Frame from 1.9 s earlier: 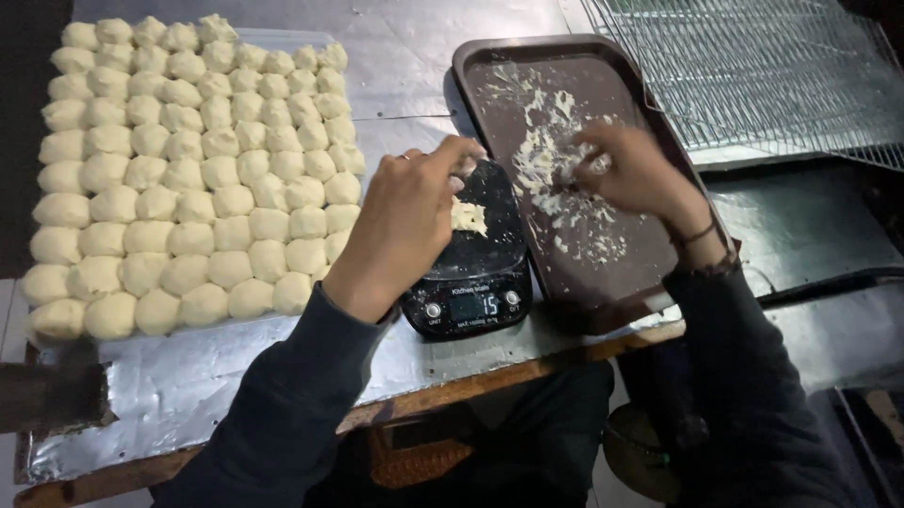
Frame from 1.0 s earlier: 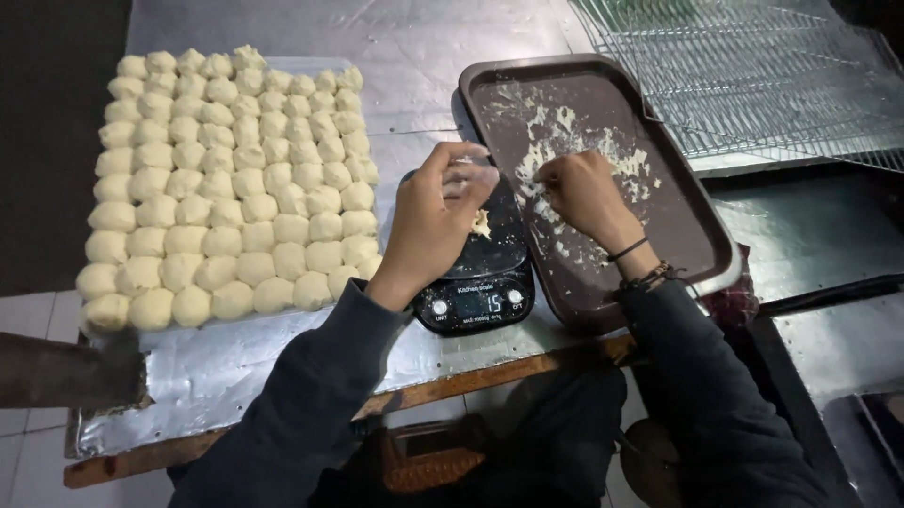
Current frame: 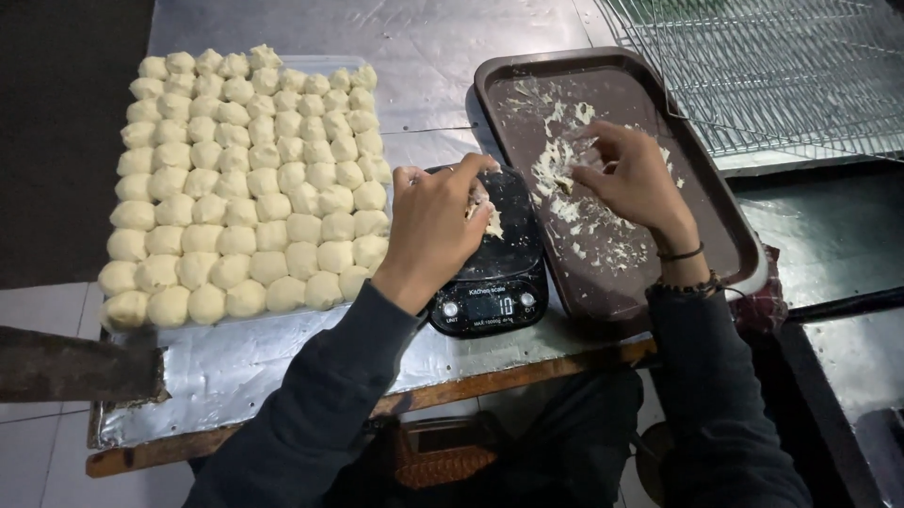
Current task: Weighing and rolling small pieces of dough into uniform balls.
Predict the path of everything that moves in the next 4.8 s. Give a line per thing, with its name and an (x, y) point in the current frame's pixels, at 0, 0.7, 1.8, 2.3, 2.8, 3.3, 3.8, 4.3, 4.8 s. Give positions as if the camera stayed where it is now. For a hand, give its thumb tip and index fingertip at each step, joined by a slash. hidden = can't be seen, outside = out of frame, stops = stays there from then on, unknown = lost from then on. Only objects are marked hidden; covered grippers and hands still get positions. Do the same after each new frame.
small scrap of dough: (568, 175) (522, 194) (480, 205) (486, 209) (491, 207) hidden hidden hidden hidden
small scrap of dough: hidden hidden hidden hidden hidden hidden (578, 113) (614, 151) (634, 172)
left hand: (483, 208)/(495, 168) (526, 215)/(489, 132) (499, 215)/(492, 173) (483, 224)/(498, 172) (485, 215)/(505, 163) (499, 200)/(512, 165) (598, 326)/(585, 295) (604, 345)/(603, 323) (611, 339)/(598, 317)
right hand: (564, 179)/(568, 147) (556, 198)/(534, 138) (567, 170)/(544, 137) (656, 156)/(631, 141) (593, 179)/(590, 165) (626, 140)/(622, 126) (613, 125)/(575, 113) (638, 178)/(611, 164) (655, 188)/(633, 180)

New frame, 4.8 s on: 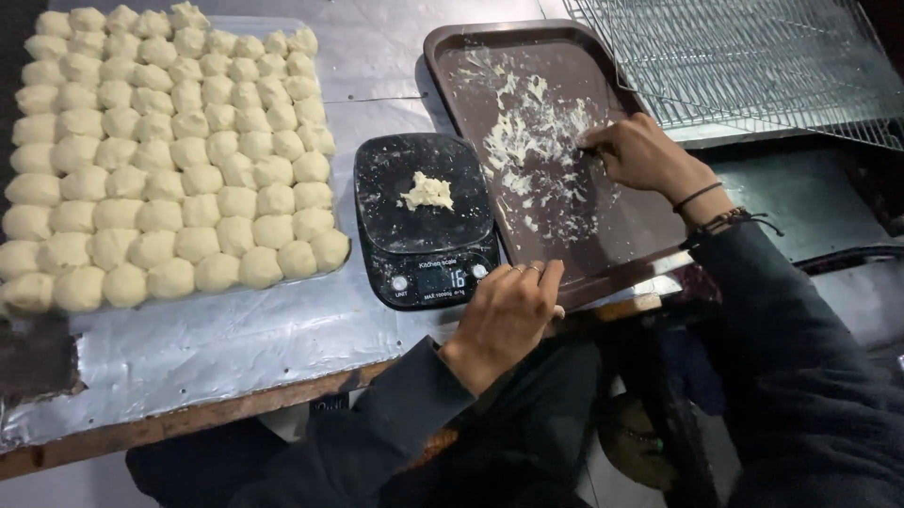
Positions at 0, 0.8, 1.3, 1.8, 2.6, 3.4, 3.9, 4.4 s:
small scrap of dough: (585, 143) (614, 171) (583, 138) (528, 156) (518, 191) (404, 178) (431, 190) hidden
left hand: (562, 306)/(549, 285) (557, 315)/(553, 280) (557, 320)/(555, 280) (550, 318)/(545, 291) (531, 255)/(492, 219) (428, 184)/(410, 160) (409, 177)/(421, 179) (326, 229)/(289, 186)
right hand: (605, 158)/(585, 151) (635, 185)/(617, 177) (573, 156)/(572, 133) (519, 166)/(526, 166) (535, 197)/(524, 149) (517, 178)/(499, 133) (591, 198)/(576, 172) (665, 262)/(675, 250)

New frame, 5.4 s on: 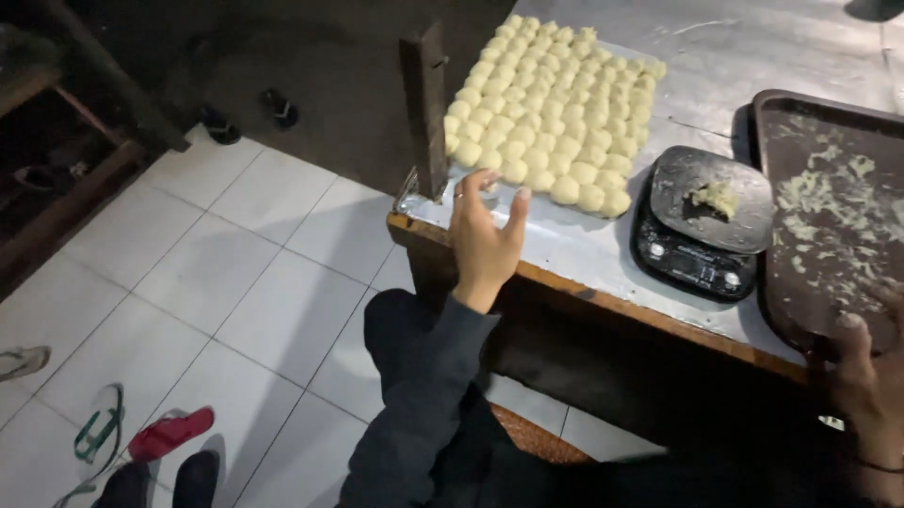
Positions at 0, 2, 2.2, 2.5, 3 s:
left hand: (524, 192)/(499, 176) (553, 164)/(511, 151) (561, 169)/(512, 152) (571, 177)/(518, 146) (566, 208)/(541, 187)

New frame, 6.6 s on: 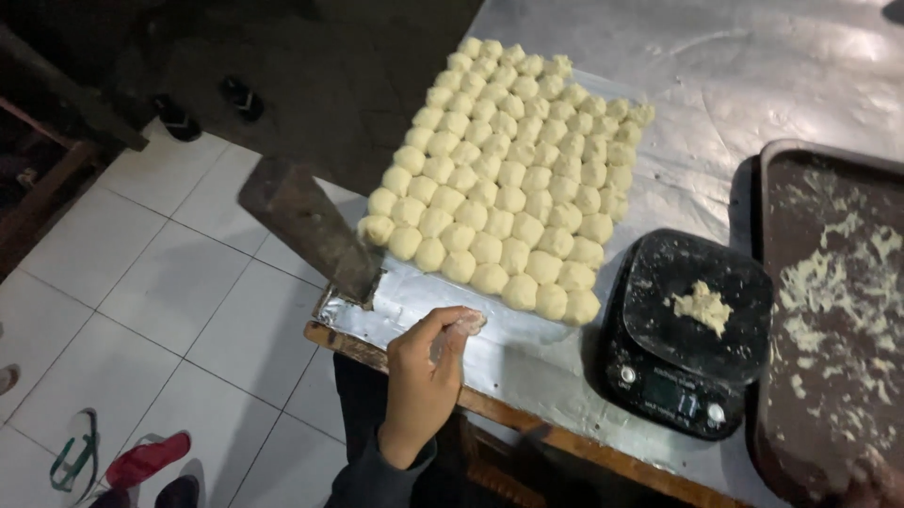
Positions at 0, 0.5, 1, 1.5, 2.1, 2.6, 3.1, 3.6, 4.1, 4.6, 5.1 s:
left hand: (465, 327)/(475, 316) (488, 343)/(481, 323) (491, 345)/(479, 323) stops

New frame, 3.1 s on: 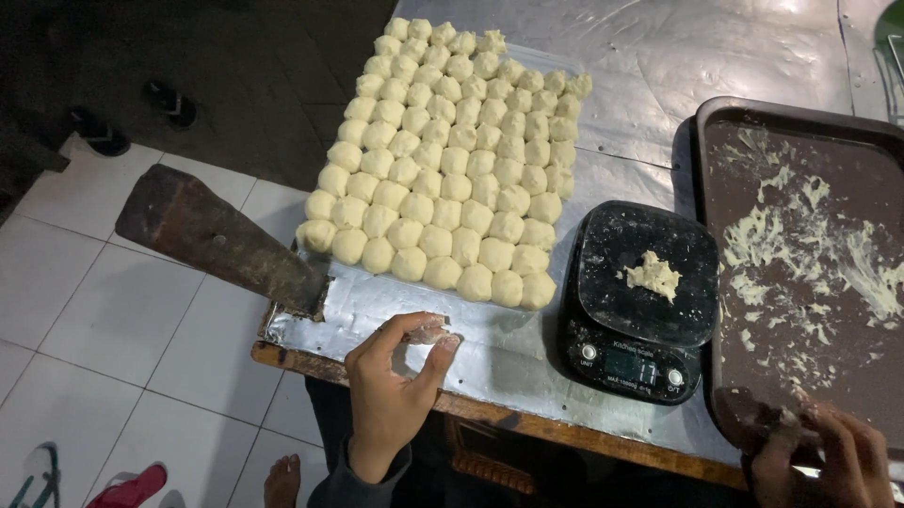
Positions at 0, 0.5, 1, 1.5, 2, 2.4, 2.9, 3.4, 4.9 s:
left hand: (450, 341)/(440, 321) (450, 341)/(441, 323) (452, 342)/(441, 322) (451, 342)/(440, 322) (452, 342)/(441, 324) (452, 342)/(441, 324) (453, 342)/(441, 323) (453, 341)/(441, 323) (494, 206)/(475, 149)
right hand: (783, 424)/(807, 401) (766, 448)/(802, 393) (769, 456)/(805, 394) (760, 452)/(806, 394) (792, 425)/(805, 404) (794, 416)/(807, 404) (794, 421)/(807, 402) (798, 415)/(806, 406) (745, 280)/(759, 273)

